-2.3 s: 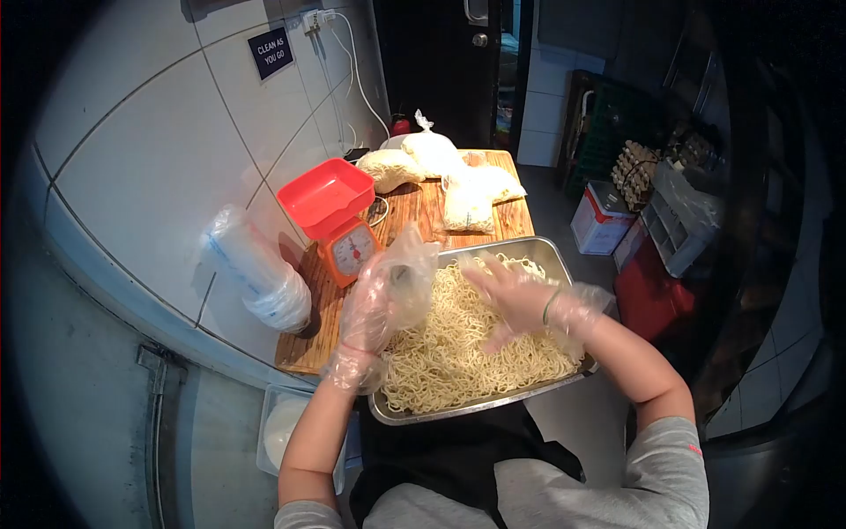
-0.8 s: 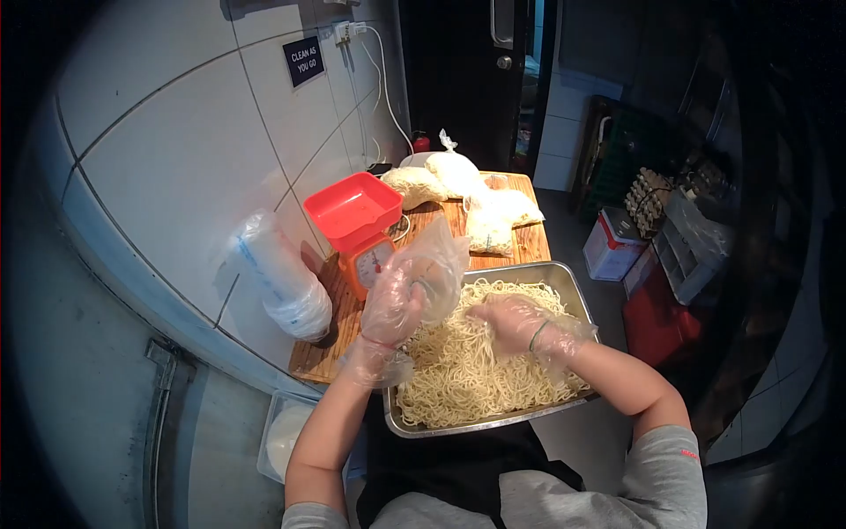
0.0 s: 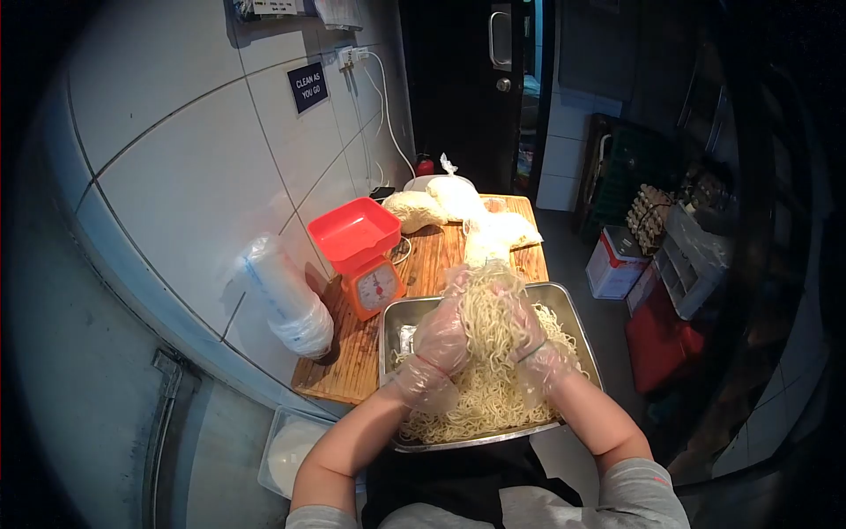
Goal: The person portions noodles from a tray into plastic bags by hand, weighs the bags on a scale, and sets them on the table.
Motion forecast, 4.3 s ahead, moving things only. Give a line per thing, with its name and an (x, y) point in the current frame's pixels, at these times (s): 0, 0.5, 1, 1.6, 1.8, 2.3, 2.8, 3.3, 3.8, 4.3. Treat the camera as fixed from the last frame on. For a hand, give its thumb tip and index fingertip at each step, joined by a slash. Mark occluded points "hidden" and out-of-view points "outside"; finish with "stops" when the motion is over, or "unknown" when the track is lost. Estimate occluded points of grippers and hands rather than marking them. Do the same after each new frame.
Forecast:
clear plastic noodle bag: (463, 288) (464, 297) (441, 312) (442, 313) (437, 306) (447, 299) (452, 307) (423, 319) (416, 314) (403, 232)
left hand: (475, 324)/(470, 284) (476, 330)/(482, 283) (438, 318)/(442, 282) (424, 311)/(432, 268) (414, 306)/(424, 266) (471, 311)/(466, 270) (470, 306)/(460, 288) (424, 311)/(422, 299) (394, 291)/(405, 279) (361, 175)/(377, 149)
right hand: (495, 294)/(476, 288) (465, 312)/(459, 290) (443, 341)/(466, 292) (454, 307)/(430, 256) (457, 283)/(439, 244) (458, 278)/(438, 238) (469, 283)/(459, 283) (509, 288)/(500, 281) (424, 290)/(427, 272) (491, 336)/(499, 317)

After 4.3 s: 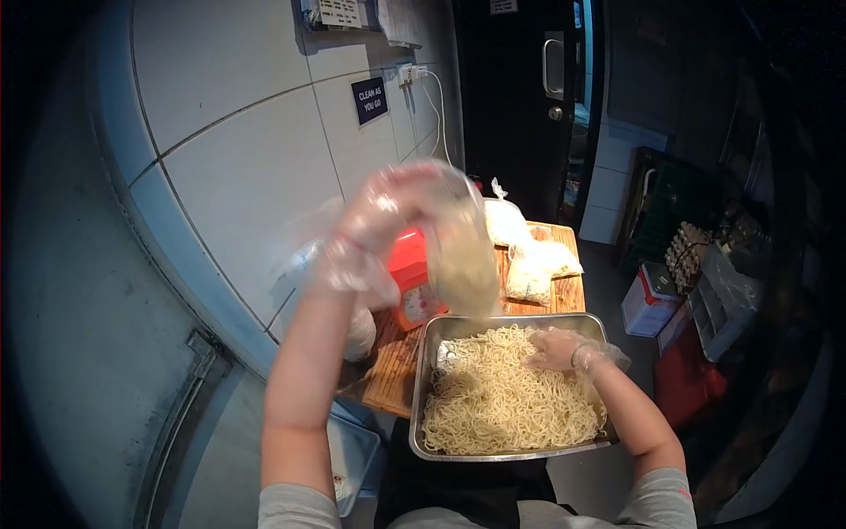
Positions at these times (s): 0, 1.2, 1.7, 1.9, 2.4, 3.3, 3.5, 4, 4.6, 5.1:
clear plastic noodle bag: (460, 251) (420, 242) (414, 236) (440, 204) (542, 271) (529, 281) (529, 281) (529, 281) (536, 280) (548, 265)
left hand: (428, 195)/(443, 172) (405, 323)/(398, 290) (409, 225)/(398, 201) (441, 180)/(434, 155) (541, 249)/(541, 231) (446, 388)/(454, 362) (442, 389)/(450, 368) stops
right hand: (526, 359)/(534, 342) (521, 363)/(531, 336) (520, 363)/(527, 342) (519, 363)/(528, 346) (518, 363)/(528, 354) (561, 296)/(558, 289) (552, 301)/(552, 302) (578, 281)/(578, 280) (556, 261)/(552, 269) (552, 257)/(576, 250)

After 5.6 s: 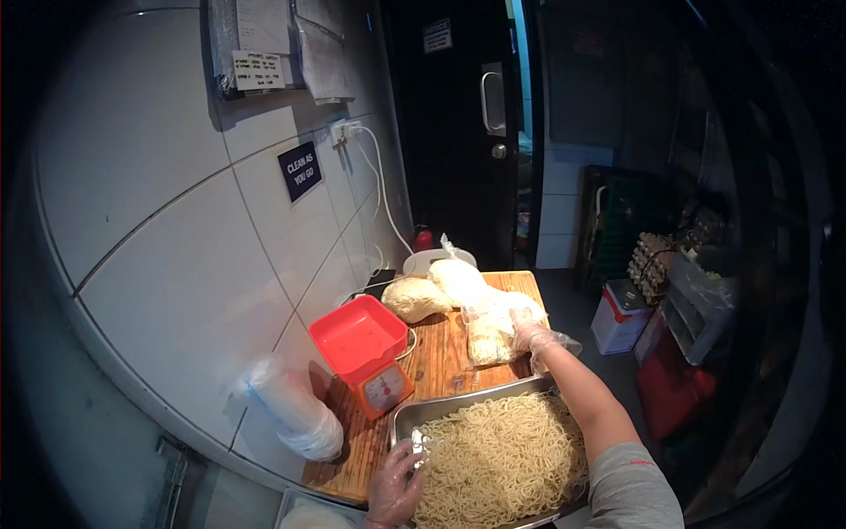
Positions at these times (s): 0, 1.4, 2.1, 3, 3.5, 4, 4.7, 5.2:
clear plastic noodle bag: (518, 324) (520, 350) stops
clear plastic noodle bag: hidden (254, 369) (199, 299) (430, 412) (419, 418) (420, 413) (421, 417) (459, 389)
left hand: (423, 476)/(422, 457) (243, 331)/(237, 325) (120, 235)/(136, 221) (411, 435)/(413, 413) (416, 443)/(404, 425) (416, 442)/(403, 424) (415, 444)/(403, 421) (454, 413)/(453, 386)
right hand: (511, 357)/(514, 309) (523, 481)/(507, 428) (512, 488)/(500, 426) (468, 450)/(460, 402) (465, 481)/(447, 468) (533, 365)/(499, 369) (503, 451)/(492, 426) (526, 419)/(511, 405)

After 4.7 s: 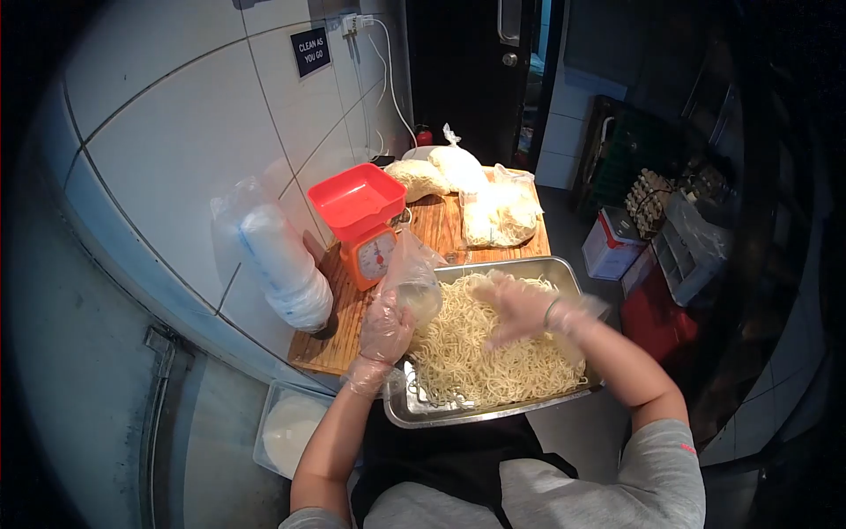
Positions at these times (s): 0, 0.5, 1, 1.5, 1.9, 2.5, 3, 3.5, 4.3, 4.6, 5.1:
clear plastic noodle bag: (414, 280) (456, 250) (442, 262) (447, 281) (449, 279) (449, 292) (429, 279) (439, 254) (361, 180) (367, 203) (366, 203)
left hand: (406, 309)/(395, 285) (448, 273)/(449, 247) (464, 297)/(471, 248) (469, 294)/(487, 256) (460, 263)/(467, 224) (478, 305)/(483, 257) (431, 270)/(433, 260) (429, 227)/(439, 199) (346, 168)/(327, 143) (366, 268)/(359, 239) (354, 213)/(343, 191)
right hand: (494, 323)/(484, 295) (521, 283)/(506, 270) (475, 297)/(467, 288) (449, 290)/(434, 274) (491, 240)/(491, 211) (468, 290)/(460, 262) (516, 282)/(509, 251) (482, 340)/(484, 289) stops

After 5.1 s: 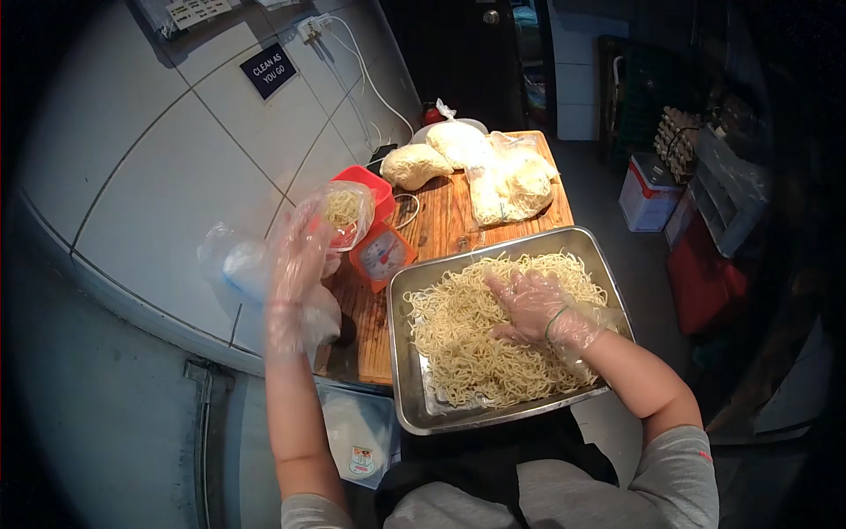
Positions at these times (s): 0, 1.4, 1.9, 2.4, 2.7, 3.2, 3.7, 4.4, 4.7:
clear plastic noodle bag: (340, 214) (475, 197) (456, 198) stops
clear plastic noodle bag: hidden hidden (218, 243) (175, 240) (383, 266) (414, 270) stops
left hand: (328, 229)/(318, 207) (475, 187)/(467, 168) (347, 221)/(291, 166) (110, 196)/(132, 194) (319, 210)/(284, 178) (403, 290)/(401, 275) (403, 299)/(394, 278) (403, 299)/(394, 279) (399, 292)/(392, 269)
right hand: (495, 331)/(492, 272) (495, 331)/(490, 277) (490, 336)/(489, 276) (474, 313)/(486, 238) (407, 280)/(399, 210) (462, 311)/(460, 229) (478, 330)/(457, 304) (533, 352)/(505, 300) (520, 321)/(505, 296)

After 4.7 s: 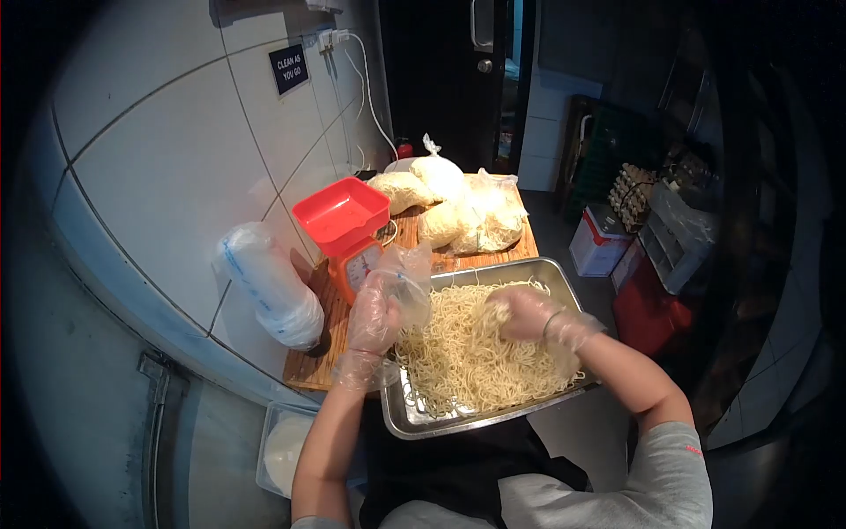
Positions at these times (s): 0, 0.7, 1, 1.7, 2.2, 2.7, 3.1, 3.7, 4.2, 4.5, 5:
clear plastic noodle bag: (407, 282) (460, 255) (454, 244) (438, 282) (445, 305) (416, 296) (402, 265) (348, 174) (356, 209) (356, 209) (362, 147)
left hand: (391, 300)/(386, 278) (475, 294)/(493, 242) (471, 294)/(484, 246) (434, 288)/(439, 264) (463, 280)/(443, 278) (421, 286)/(413, 267) (382, 238)/(394, 207) (324, 165)/(326, 138) (345, 258)/(335, 233) (348, 271)/(338, 245) (367, 126)/(357, 99)
right hand: (502, 332)/(488, 310) (494, 286)/(485, 293) (486, 250)/(478, 246) (447, 317)/(460, 263) (463, 307)/(461, 266) (502, 330)/(496, 283) (473, 352)/(468, 297) stops

